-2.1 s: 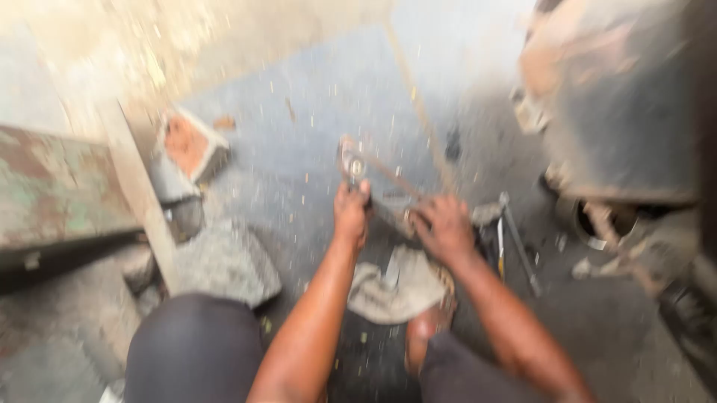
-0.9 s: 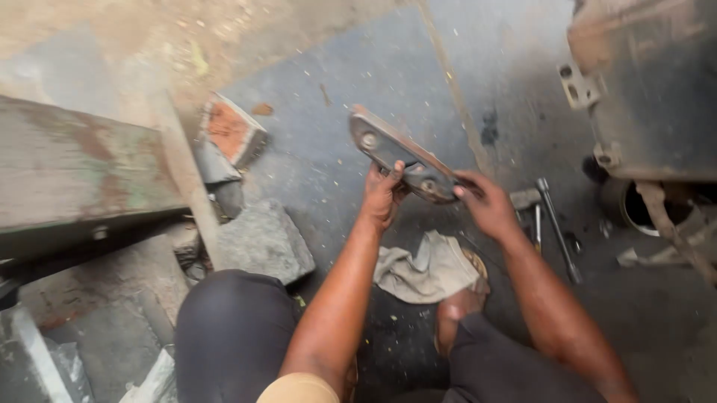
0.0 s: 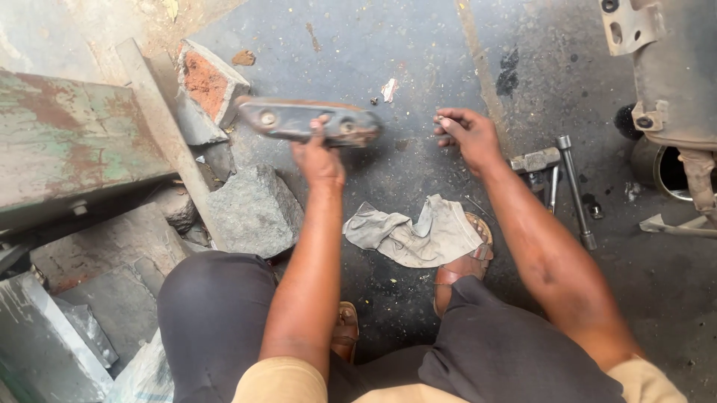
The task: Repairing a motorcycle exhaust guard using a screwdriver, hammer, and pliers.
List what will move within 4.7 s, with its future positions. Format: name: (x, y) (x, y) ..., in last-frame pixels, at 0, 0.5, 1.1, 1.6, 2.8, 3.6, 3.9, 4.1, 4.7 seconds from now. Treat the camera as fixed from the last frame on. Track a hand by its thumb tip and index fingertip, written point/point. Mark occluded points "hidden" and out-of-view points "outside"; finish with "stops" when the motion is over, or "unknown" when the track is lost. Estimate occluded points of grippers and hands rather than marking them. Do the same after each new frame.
rusty metal exhaust guard: (309, 122) (388, 109) (320, 115) (323, 134) (418, 120) (445, 127) (444, 129) (448, 124) (438, 130)
small shiny metal fastener: (437, 119) (464, 145) (417, 124) hidden hidden hidden hidden hidden hidden
left hand: (315, 121)/(303, 119) (390, 115)/(380, 106) (337, 123)/(311, 116) (333, 139)/(316, 132) (424, 136)/(414, 124) (453, 151)/(443, 133) (453, 151)/(444, 134) (456, 150)/(447, 131) (446, 148)/(437, 134)
right hand: (441, 124)/(439, 114) (473, 150)/(468, 136) (420, 131)/(419, 121) (390, 108)/(383, 99) (458, 169)/(456, 160) (469, 179)/(467, 171) (469, 177)/(472, 167) stops

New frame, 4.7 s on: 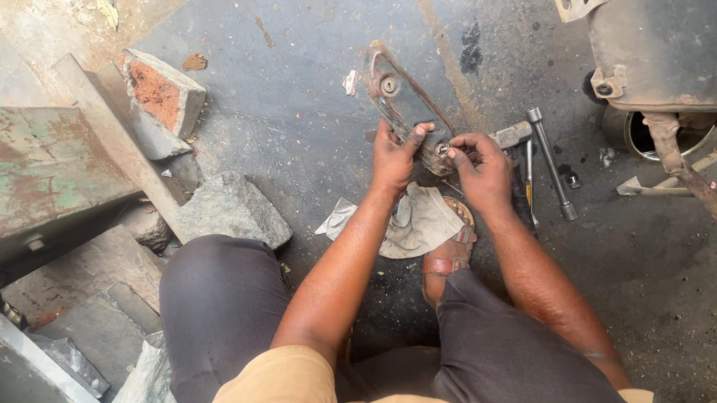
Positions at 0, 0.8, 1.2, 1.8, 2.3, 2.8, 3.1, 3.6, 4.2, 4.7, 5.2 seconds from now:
rusty metal exhaust guard: (410, 110) (395, 111) (412, 106) (444, 126) (448, 120) (447, 125) (432, 108) (442, 110) (443, 114) (430, 109) (427, 109)
left hand: (422, 128)/(411, 114) (423, 121)/(403, 112) (426, 125)/(408, 110) (449, 150)/(445, 125) (452, 156)/(442, 121) (453, 160)/(444, 122) (433, 127)/(424, 107) (447, 140)/(449, 124) (445, 112)/(438, 69) (441, 130)/(423, 68) (453, 139)/(437, 70)
right hand: (451, 152)/(455, 141) (447, 153)/(447, 146) (445, 155)/(444, 150) (452, 108)/(453, 96) (460, 113)/(462, 102) (460, 111)/(474, 102) (482, 170)/(480, 155) (479, 158)/(506, 141) (471, 158)/(514, 170) (486, 172)/(495, 148) (465, 163)/(469, 154)

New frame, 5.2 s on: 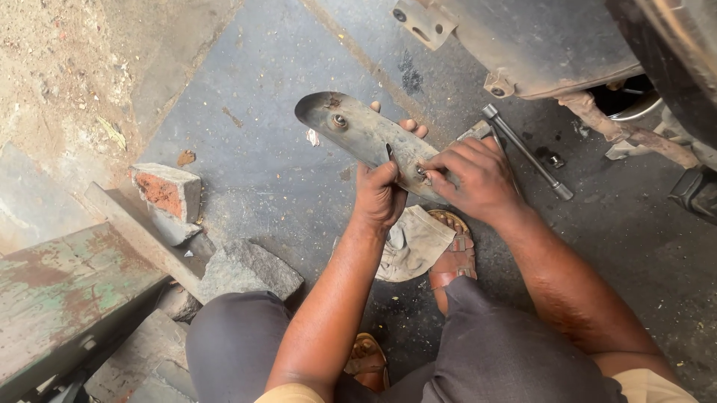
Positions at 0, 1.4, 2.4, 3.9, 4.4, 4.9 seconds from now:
rusty metal exhaust guard: (375, 142) (376, 143) (375, 147) (380, 146) (380, 142) (395, 147)
left hand: (400, 164)/(375, 107) (402, 175)/(385, 110) (404, 170)/(374, 111) (399, 178)/(386, 113) (412, 177)/(398, 110) (411, 177)/(394, 107)
right hand: (430, 177)/(431, 168) (418, 176)/(424, 173) (423, 171)/(423, 164) (428, 180)/(429, 169) (437, 180)/(440, 168) (511, 166)/(509, 157)

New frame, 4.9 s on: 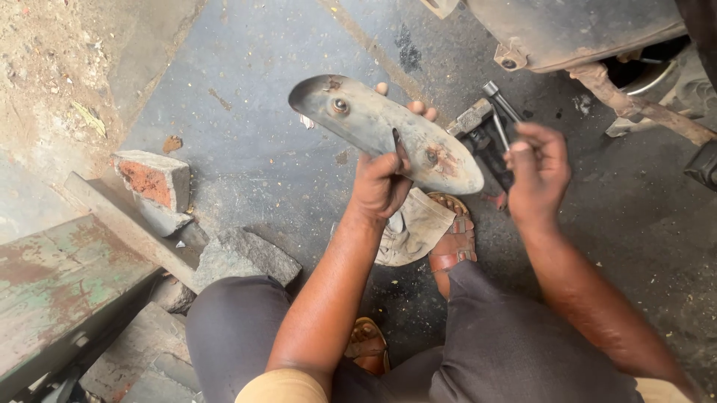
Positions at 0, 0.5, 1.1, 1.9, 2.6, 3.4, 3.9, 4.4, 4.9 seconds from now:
rusty metal exhaust guard: (387, 133) (394, 122) (444, 112) (436, 122) (389, 131) (410, 128) (419, 133) (417, 136) (414, 139)
red T-handle screwdriver: (491, 199) (505, 208) (514, 197) (505, 198) (493, 153) (490, 151) (488, 145) (485, 145) (476, 148)
hammer with black handle: (484, 142) (484, 142) (484, 142) (484, 142) (504, 129) (528, 114) stops
left hand: (404, 164)/(385, 91) (408, 111)/(377, 97) (452, 92)/(412, 115) (437, 101)/(407, 124) (389, 109)/(364, 131) (416, 109)/(386, 134) (427, 115)/(393, 136) (426, 118)/(390, 138) (423, 120)/(386, 148)
right hand: (507, 150)/(504, 140) (494, 207)/(496, 198) (517, 229)/(512, 197) (511, 228)/(503, 199) (486, 153)/(488, 141) (463, 161)/(465, 150) (465, 157)/(467, 148) (462, 158)/(464, 149) (460, 151)/(474, 150)

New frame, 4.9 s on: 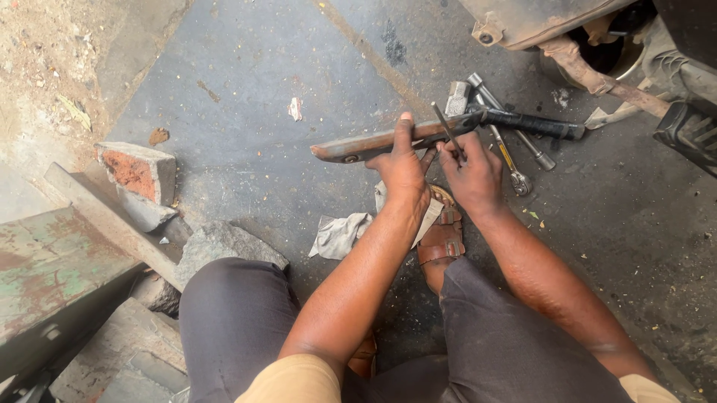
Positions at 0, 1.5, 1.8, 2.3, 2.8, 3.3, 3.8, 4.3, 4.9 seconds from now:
rusty metal exhaust guard: (399, 138) (387, 123) (390, 114) (427, 55) (437, 38) (445, 3) outside stops
red T-handle screwdriver: (454, 141) (453, 168) (449, 164) (449, 150) (450, 136) (460, 131) (463, 125) (436, 127) (431, 126)
left hand: (405, 117)/(374, 149) (384, 102)/(364, 148) (395, 102)/(361, 110) (432, 58)/(412, 19) (446, 39)/(423, 1) outside (483, 88)/(485, 91) (462, 84)/(459, 95) (464, 91)/(461, 95)
right hand: (441, 148)/(454, 146) (465, 187)/(458, 164) (461, 180)/(461, 151) (446, 173)/(445, 141) (449, 160)/(442, 129) (459, 150)/(449, 122) (469, 129)/(453, 118) (418, 179)/(399, 168) (420, 160)/(408, 141)

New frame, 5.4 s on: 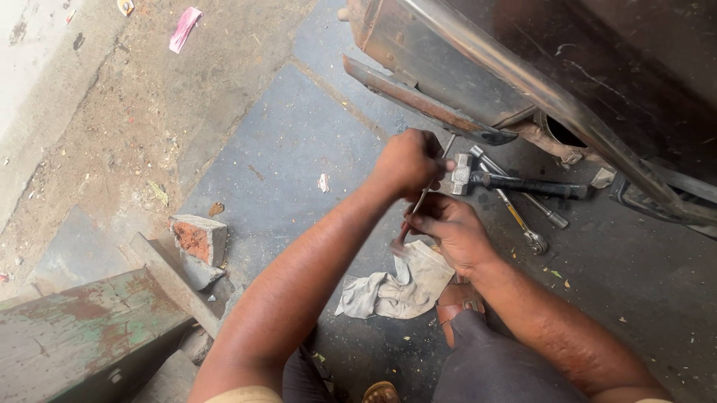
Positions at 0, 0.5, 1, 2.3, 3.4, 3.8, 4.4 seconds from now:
red T-handle screwdriver: (421, 198) (418, 204) (423, 199) (392, 206) (356, 161) (346, 152) (344, 143)
left hand: (451, 169)/(430, 160) (436, 159)/(438, 158) (452, 167)/(440, 160) (410, 164)/(413, 156) (359, 127)/(366, 101) (358, 56)/(355, 68) (358, 71)/(363, 71)
right hand: (416, 218)/(409, 208) (408, 222)/(405, 219) (422, 217)/(410, 204) (382, 229)/(378, 218) (345, 186)/(343, 182) (327, 176)/(334, 175) (320, 174)/(331, 175)

